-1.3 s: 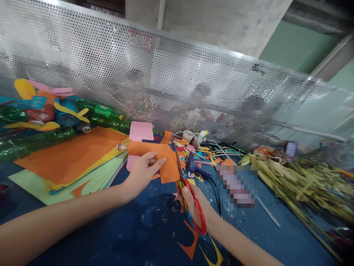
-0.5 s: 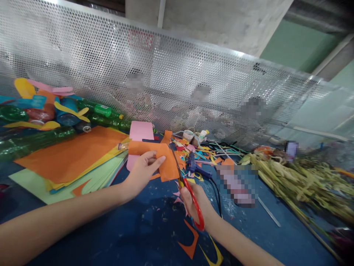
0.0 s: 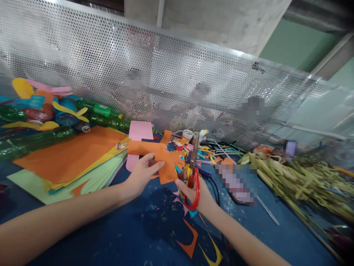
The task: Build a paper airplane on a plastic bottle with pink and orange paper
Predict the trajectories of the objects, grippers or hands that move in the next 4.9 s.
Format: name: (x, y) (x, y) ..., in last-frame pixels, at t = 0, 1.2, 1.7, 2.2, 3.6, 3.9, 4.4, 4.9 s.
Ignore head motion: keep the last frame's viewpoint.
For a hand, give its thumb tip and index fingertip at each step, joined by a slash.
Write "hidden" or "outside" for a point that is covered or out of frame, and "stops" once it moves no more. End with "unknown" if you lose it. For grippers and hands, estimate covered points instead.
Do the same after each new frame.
red and yellow scissors: (192, 171) hidden (184, 186) hidden (185, 183) (185, 182) (190, 177) (185, 184)
rounded orange paper piece: (168, 166) (163, 166) (164, 167) (164, 167) (159, 161) (158, 157) (164, 151) (160, 153)
left hand: (167, 163)/(166, 158) (165, 156)/(166, 157) (166, 157)/(164, 160) (167, 160)/(166, 159) (164, 153)/(165, 154) (162, 150)/(162, 146) (156, 144)/(169, 155) (166, 159)/(168, 159)

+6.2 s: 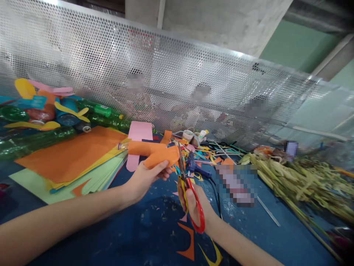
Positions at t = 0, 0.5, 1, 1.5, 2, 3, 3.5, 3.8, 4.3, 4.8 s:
rounded orange paper piece: (162, 155) (158, 152) (158, 152) (159, 152) (159, 151) (159, 150) (159, 151) (158, 150) (157, 150) (161, 154)
left hand: (168, 162)/(170, 166) (165, 156)/(164, 161) (166, 157)/(165, 156) (167, 158)/(168, 156) (167, 158)/(168, 155) (167, 158)/(167, 155) (163, 152)/(166, 154) (162, 150)/(164, 157) (162, 150)/(164, 157) (164, 155)/(165, 161)
right hand: (185, 188)/(182, 200) (183, 186)/(186, 196) (182, 187)/(183, 198) (182, 191)/(179, 197) (181, 190)/(179, 197) (181, 188)/(181, 198) (180, 188)/(184, 199) (178, 190)/(185, 199) stops

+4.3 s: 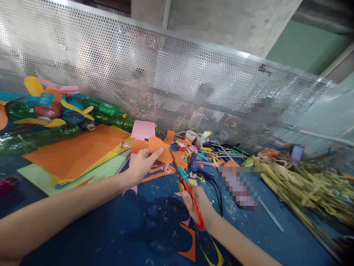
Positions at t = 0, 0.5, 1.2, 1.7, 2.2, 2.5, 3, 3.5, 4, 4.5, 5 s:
red and yellow scissors: (184, 184) (184, 185) (186, 177) (193, 177) stops
rounded orange paper piece: (161, 149) (164, 153) (163, 164) (168, 175) (171, 175) (173, 179) (175, 180) (178, 176) (191, 157) (183, 152) (181, 147)
left hand: (166, 150)/(167, 157) (168, 155)/(169, 161) (168, 166)/(168, 164) (167, 169)/(170, 172) (169, 173)/(173, 179) (172, 178)/(174, 187) (172, 188)/(175, 192) (169, 174)/(171, 176) (158, 168)/(162, 162) (162, 174)/(164, 170) (157, 163)/(160, 164)
right hand: (180, 190)/(187, 200) (183, 192)/(182, 202) (185, 180)/(192, 185) (180, 187)/(173, 178) (176, 185)/(177, 184) (178, 182)/(179, 185) (179, 182)/(182, 181) (181, 179)/(180, 180) (192, 161)/(187, 150) (183, 155)/(181, 153) (182, 151)/(182, 145)

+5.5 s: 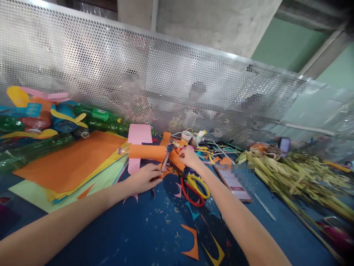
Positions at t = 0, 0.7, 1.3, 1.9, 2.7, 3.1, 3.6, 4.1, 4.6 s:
small orange paper rectangle: (177, 160) (167, 178) (170, 181) (160, 176) (157, 179) (159, 185) (187, 140) (174, 137) hidden
thin orange paper scrap: (161, 175) (156, 181) (149, 188) stops
left hand: (161, 179)/(165, 177) (166, 171)/(168, 175) (158, 184)/(163, 175) (156, 179)/(159, 174) (130, 211)/(149, 185) (127, 194)/(133, 198) (129, 202)/(139, 196) (152, 185)/(152, 190) (160, 188)/(161, 191)
right hand: (177, 155)/(177, 152) (175, 179)/(177, 175) (180, 185)/(173, 183) (158, 185)/(159, 172) (164, 184)/(158, 182) (163, 184)/(157, 186) (186, 142)/(182, 140) (174, 140)/(179, 133) (173, 138)/(174, 135)

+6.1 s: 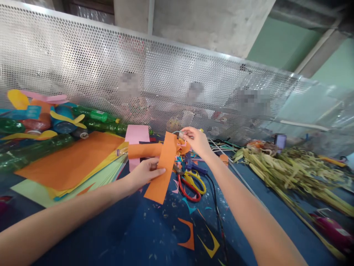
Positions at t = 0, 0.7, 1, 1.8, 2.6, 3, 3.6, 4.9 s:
long wide orange paper strip: (163, 168) (161, 193) (163, 182) (165, 184) (168, 193) (170, 191) (171, 189) (168, 181)
left hand: (170, 171)/(171, 166) (162, 180)/(165, 172) (161, 180)/(164, 180) (161, 186)/(168, 190) (163, 202)/(168, 203) (164, 200)/(164, 205) (165, 202)/(166, 206) (164, 196)/(168, 194)
right hand: (184, 136)/(180, 132) (171, 192)/(164, 189) (168, 199)/(168, 200) (169, 193)/(174, 193) (174, 189)/(175, 191) (175, 187)/(177, 191) (176, 185)/(178, 189) (167, 195)/(166, 197)

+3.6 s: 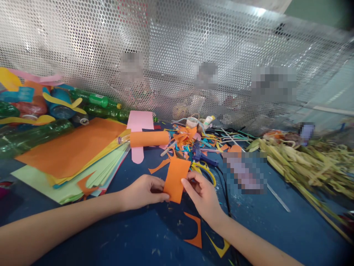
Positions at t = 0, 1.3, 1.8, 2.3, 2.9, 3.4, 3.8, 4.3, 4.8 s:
long wide orange paper strip: (176, 180) (173, 172) (171, 171) (171, 162) (170, 162) (161, 167) (163, 170) (168, 165) (170, 163)
left hand: (170, 198)/(171, 200) (169, 190)/(173, 188) (169, 193)/(173, 189) (167, 183)/(167, 181) (167, 184)/(168, 181) (166, 179)/(166, 188) (170, 193)/(175, 189) (168, 187)/(171, 188) (167, 184)/(169, 185)
right hand: (184, 179)/(185, 184) (172, 189)/(171, 190) (171, 191)/(172, 193) (177, 181)/(176, 186) (178, 181)/(177, 186) (179, 181)/(178, 184) (173, 189)/(173, 189) (176, 184)/(174, 191) (176, 182)/(178, 188)

